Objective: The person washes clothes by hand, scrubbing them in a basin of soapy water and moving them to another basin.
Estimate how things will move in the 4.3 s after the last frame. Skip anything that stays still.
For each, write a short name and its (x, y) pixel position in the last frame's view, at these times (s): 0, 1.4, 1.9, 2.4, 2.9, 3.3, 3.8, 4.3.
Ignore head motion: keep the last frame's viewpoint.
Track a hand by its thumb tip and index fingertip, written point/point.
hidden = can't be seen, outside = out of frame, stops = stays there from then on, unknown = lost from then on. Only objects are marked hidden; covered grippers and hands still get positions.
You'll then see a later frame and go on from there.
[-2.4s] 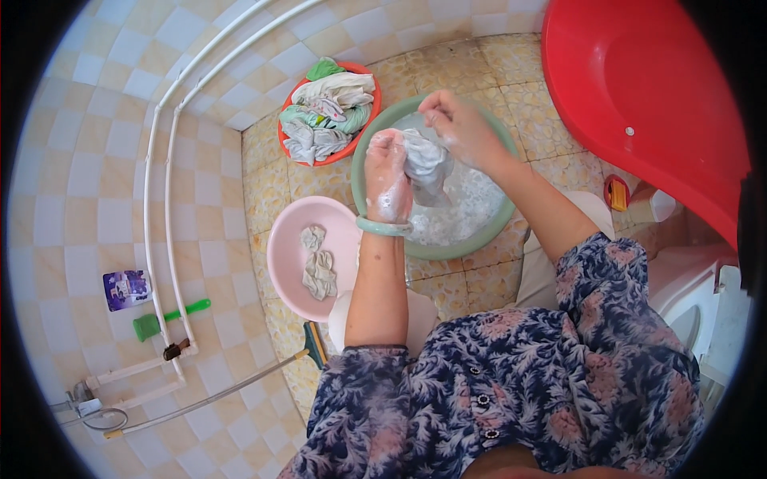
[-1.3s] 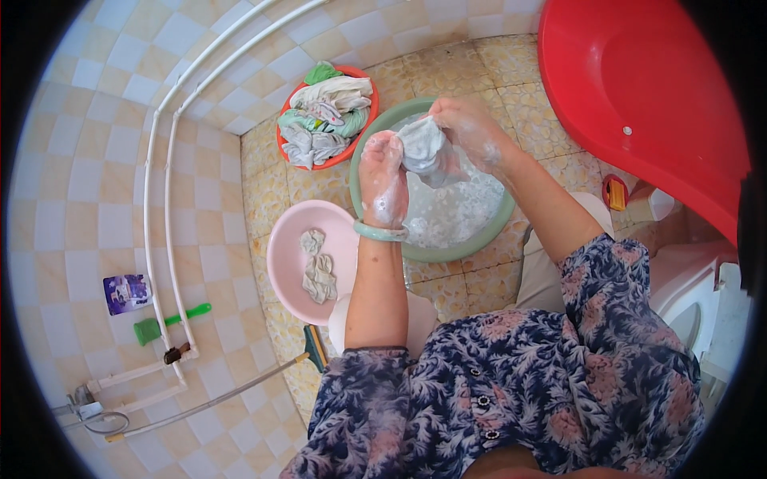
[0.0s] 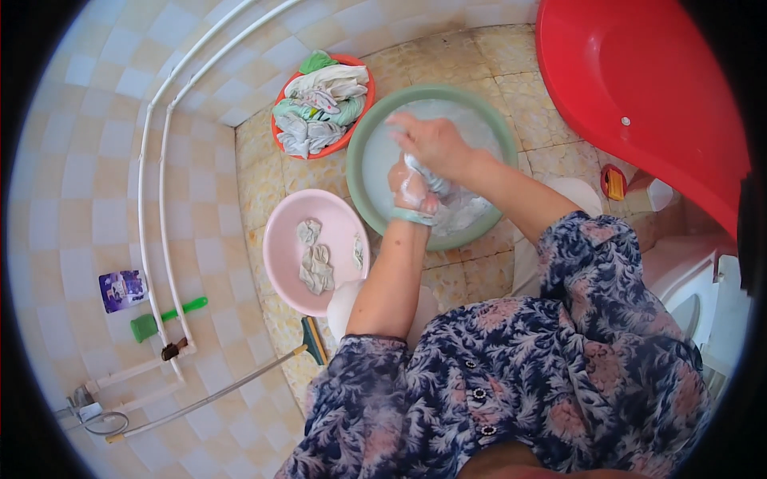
white soapy sock: (429, 175) (414, 196) (425, 188) (425, 175) (422, 162) (412, 164) (421, 162) hidden
left hand: (404, 147)/(415, 143) (386, 145)/(403, 147) (400, 147)/(416, 145) (396, 148)/(407, 146) (396, 135)/(417, 130) (377, 140)/(403, 129) (395, 135)/(412, 128) (391, 151)/(408, 141)
right hand: (392, 149)/(388, 137) (391, 150)/(394, 148) (395, 157)/(395, 150) (389, 139)/(394, 133) (407, 104)/(413, 110) (401, 139)/(405, 145) (403, 125)/(414, 142) (393, 170)/(402, 173)

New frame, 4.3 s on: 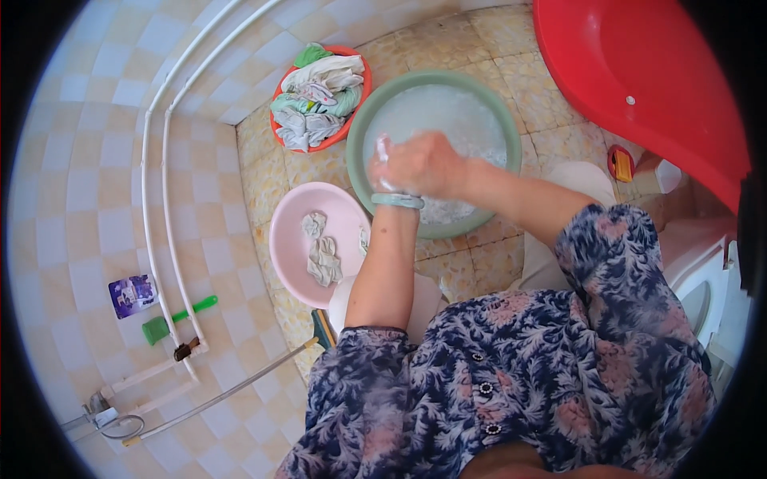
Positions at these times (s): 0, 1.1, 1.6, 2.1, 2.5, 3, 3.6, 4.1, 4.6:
white soapy sock: hidden (417, 176) (425, 160) (428, 158) (431, 156) (434, 154) (416, 147) (408, 157) (410, 150)
left hand: (386, 141)/(403, 129) (394, 131)/(409, 128) (398, 131)/(413, 123) (390, 141)/(405, 133) (397, 140)/(410, 127) (400, 133)/(413, 127) (388, 123)/(410, 118) (375, 123)/(401, 114) (368, 117)/(380, 134)
right hand: (389, 160)/(399, 162) (393, 145)/(400, 147) (393, 130)/(403, 131) (387, 159)/(387, 158) (395, 149)/(397, 147) (399, 126)/(408, 128) (406, 112)/(408, 113) (409, 142)/(408, 134) (407, 122)/(408, 117)

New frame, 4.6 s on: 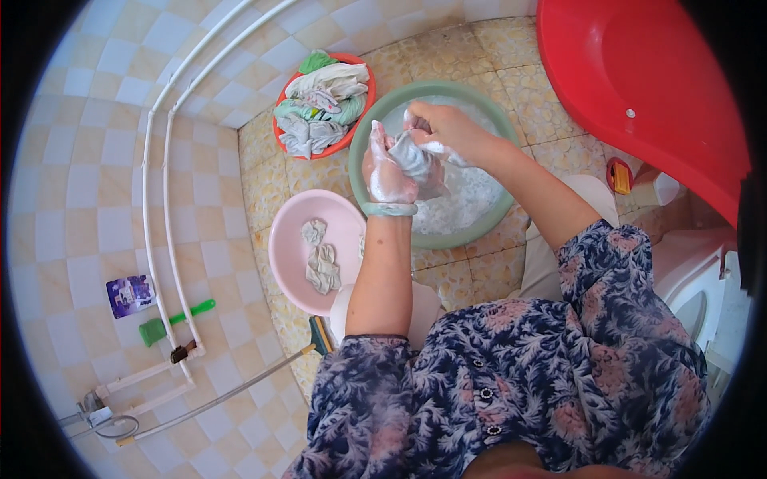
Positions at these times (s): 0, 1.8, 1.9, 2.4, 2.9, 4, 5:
white soapy sock: (413, 159) (401, 122) (400, 124) (396, 133) (392, 168) (391, 172) (423, 159)
left hand: (373, 126)/(384, 143) (365, 131)/(371, 112) (364, 131)/(371, 112) (349, 135)/(360, 124) (377, 143)/(388, 136) (386, 144)/(398, 134) (399, 136)/(411, 130)
right hand: (411, 132)/(412, 127) (436, 81)/(424, 87) (434, 85)/(423, 89) (414, 122)/(404, 103) (391, 158)/(399, 140) (392, 174)/(391, 150) (411, 145)/(410, 124)

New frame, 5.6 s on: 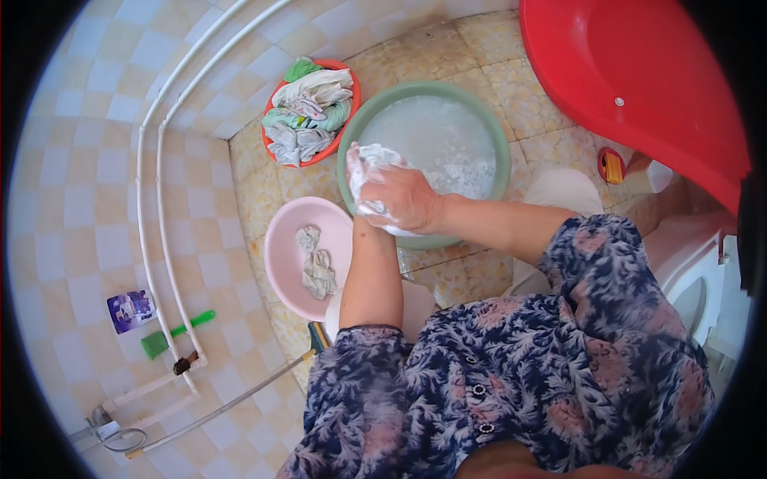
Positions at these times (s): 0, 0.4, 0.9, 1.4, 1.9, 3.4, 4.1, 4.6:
white soapy sock: (378, 168) (379, 167) (406, 162) (392, 165) (370, 169) (401, 125) (388, 133) (376, 137)
left hand: (368, 149)/(381, 148) (374, 149)/(385, 141) (379, 141)/(394, 129) (367, 145)/(381, 135) (354, 150)/(367, 148) (361, 143)/(367, 120) (355, 141)/(354, 122) (360, 137)/(353, 120)
right hand: (371, 208)/(365, 197) (370, 194)/(366, 178) (394, 136)/(397, 123) (383, 156)/(385, 140) (368, 192)/(358, 180) (412, 92)/(403, 87) (413, 111)/(399, 92) (399, 134)/(388, 122)

